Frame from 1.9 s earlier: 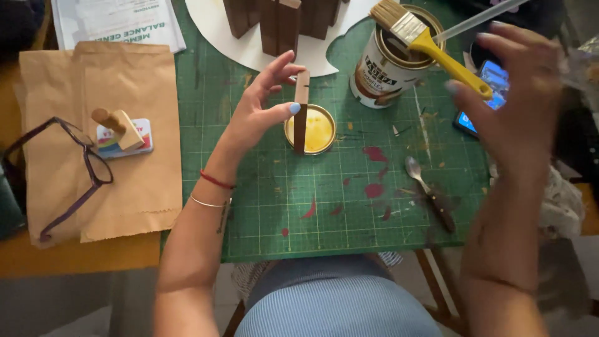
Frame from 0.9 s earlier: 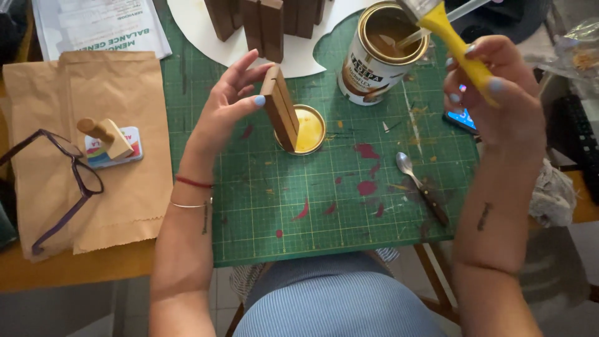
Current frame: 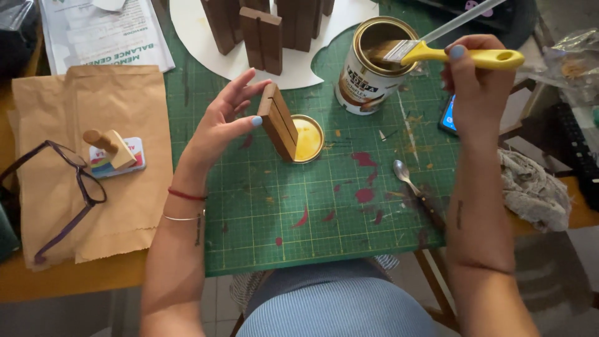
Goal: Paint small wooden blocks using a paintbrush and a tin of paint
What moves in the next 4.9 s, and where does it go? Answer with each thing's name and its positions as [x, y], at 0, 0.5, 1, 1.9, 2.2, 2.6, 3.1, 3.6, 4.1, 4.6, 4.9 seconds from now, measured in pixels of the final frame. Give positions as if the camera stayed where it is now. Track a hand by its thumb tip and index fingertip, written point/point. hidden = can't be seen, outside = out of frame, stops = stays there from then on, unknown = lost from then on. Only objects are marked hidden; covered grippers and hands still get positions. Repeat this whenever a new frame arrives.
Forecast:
yellow-handled paintbrush: [436, 54] [467, 58] [474, 86] [373, 113] [332, 113] [341, 112] [340, 107] [346, 113] [350, 120] [355, 121] [361, 119]
left hand: [259, 118]/[255, 71] [259, 119]/[255, 71] [258, 121]/[253, 71] [254, 116]/[248, 70] [252, 117]/[246, 70] [253, 118]/[247, 71] [256, 122]/[250, 72] [256, 123]/[250, 72] [251, 121]/[246, 72] [247, 118]/[242, 71] [246, 118]/[240, 71]
right hand: [459, 46]/[457, 49] [521, 50]/[488, 54] [509, 87]/[505, 87] [408, 122]/[398, 113] [365, 119]/[354, 110] [375, 119]/[364, 111] [371, 114]/[361, 106] [375, 114]/[363, 108] [375, 117]/[364, 113] [377, 117]/[366, 115] [385, 117]/[376, 114]

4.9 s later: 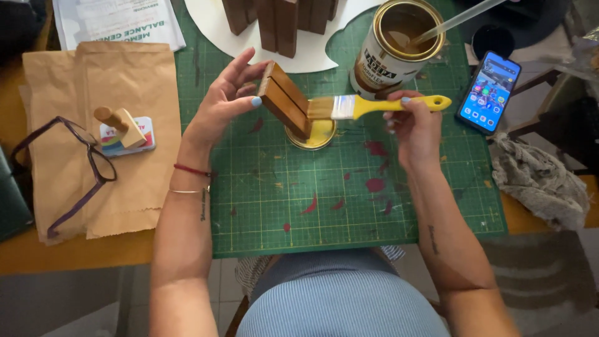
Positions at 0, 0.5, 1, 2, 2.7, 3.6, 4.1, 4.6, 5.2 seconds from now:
yellow-handled paintbrush: [376, 106] [354, 107] [359, 109] [380, 113] [382, 108] [361, 104] [354, 104] [354, 123] [390, 132]
left hand: [258, 100]/[253, 50] [260, 100]/[255, 51] [259, 99]/[254, 50] [253, 99]/[249, 52] [252, 99]/[248, 53] [259, 98]/[250, 50] [267, 91]/[248, 48] [266, 88]/[246, 50] [256, 88]/[244, 54]
right hand: [401, 104]/[392, 100] [384, 108]/[372, 101] [387, 109]/[376, 103] [404, 106]/[396, 103] [409, 103]/[400, 99] [387, 102]/[375, 97] [383, 115]/[374, 105] [373, 139]/[366, 127] [417, 140]/[408, 131]

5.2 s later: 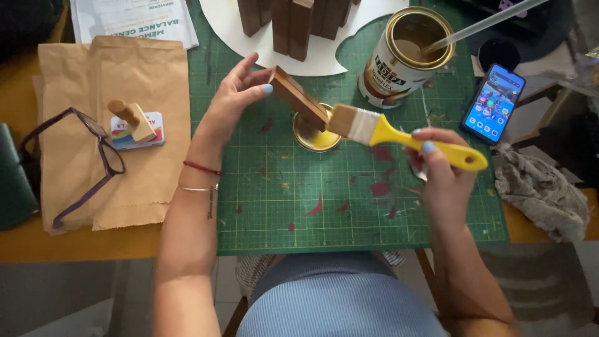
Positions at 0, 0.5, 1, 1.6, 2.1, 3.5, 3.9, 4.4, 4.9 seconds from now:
yellow-handled paintbrush: [399, 137] [373, 116] [387, 116] [403, 109] [421, 94] [402, 62] [408, 58] [421, 68] [411, 88]
grooved brown wooden block: [299, 98] [294, 100] [295, 101] [297, 102] [306, 105] [321, 115] stops
left hand: [268, 88]/[257, 55] [264, 95]/[258, 53] [261, 100]/[259, 56] [267, 108]/[263, 53] [291, 118]/[275, 47] [316, 122]/[280, 46] [317, 121]/[281, 46] stops
right hand: [424, 146]/[416, 137] [399, 114]/[387, 110] [405, 111]/[395, 109] [428, 109]/[416, 104] [458, 83]/[446, 89] [437, 38]/[418, 47] [442, 35]/[424, 43] [454, 49]/[436, 53] [440, 70]/[424, 74]

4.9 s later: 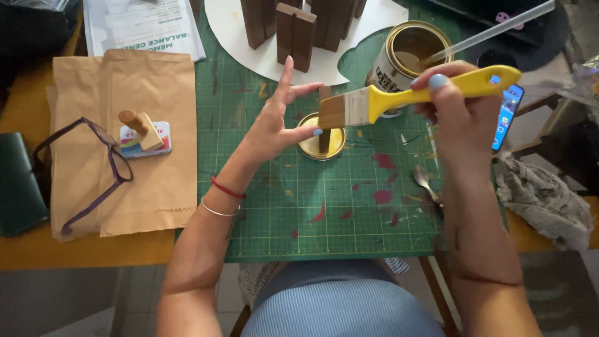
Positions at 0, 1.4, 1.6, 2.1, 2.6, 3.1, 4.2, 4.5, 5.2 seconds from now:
yellow-handled paintbrush: [412, 97] [408, 68] [421, 64] [406, 91] [412, 78] [427, 106] [416, 112] [422, 117] [421, 150]
left hand: [321, 128]/[289, 58] [323, 130]/[294, 60] [322, 131]/[293, 60] [322, 132]/[293, 60] [321, 131]/[294, 60] [305, 128]/[312, 54] [327, 112]/[340, 99] [323, 98]/[351, 84] [323, 111]/[333, 109]
right hand: [439, 81]/[424, 84] [441, 47]/[423, 54] [449, 44]/[430, 50] [438, 71]/[422, 77] [444, 52]/[432, 62] [453, 88]/[439, 96] [444, 96]/[429, 103] [447, 100]/[431, 109] [441, 142]/[430, 145]

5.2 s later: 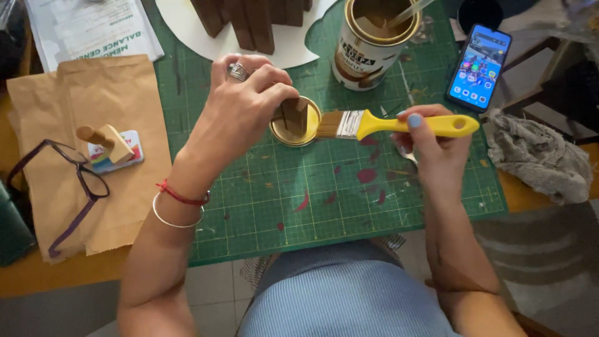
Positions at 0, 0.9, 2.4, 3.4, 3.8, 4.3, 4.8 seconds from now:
yellow-handled paintbrush: [393, 124] [373, 138] [432, 11] [454, 74] [380, 141] [365, 138] [353, 139]
left hand: [282, 98]/[292, 94] [261, 98]/[289, 82] [252, 105]/[280, 91] stops
right hand: [412, 113]/[402, 118] [384, 141]/[383, 134] [442, 4]/[447, 2] [483, 85]/[487, 80] [396, 145]/[392, 141] [376, 146]/[372, 140] [359, 148]/[356, 138]

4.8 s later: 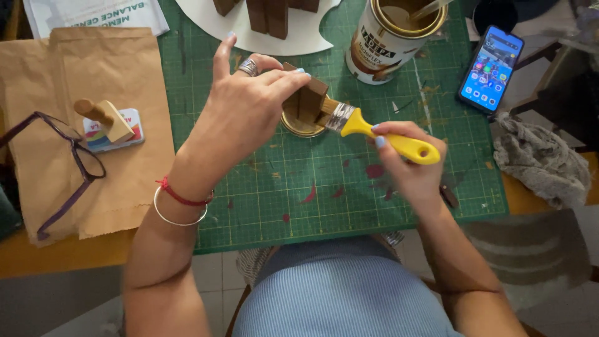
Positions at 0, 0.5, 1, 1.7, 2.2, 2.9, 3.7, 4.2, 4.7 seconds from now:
yellow-handled paintbrush: [373, 131] [419, 123] [419, 123] [394, 121] [398, 133] [394, 121] [341, 132] [359, 143] [328, 165]
grooved brown wooden block: [306, 98] [306, 99] [306, 98] [306, 99] [307, 98] [301, 83] [298, 83] [304, 85] [310, 83]
left hand: [272, 89]/[304, 77] [274, 90]/[305, 75] [273, 91]/[305, 78] [274, 94]/[307, 78] [275, 95]/[306, 72] [269, 93]/[302, 48] [261, 91]/[292, 43] [273, 96]/[301, 50] [293, 111]/[308, 55]
right hand: [378, 141]/[376, 131] [437, 133]/[433, 128] [436, 131]/[431, 126] [403, 130]/[402, 120] [415, 144]/[413, 136] [406, 131]/[404, 123] [344, 142]/[345, 133] [360, 152]/[363, 144] [321, 182]/[328, 170]

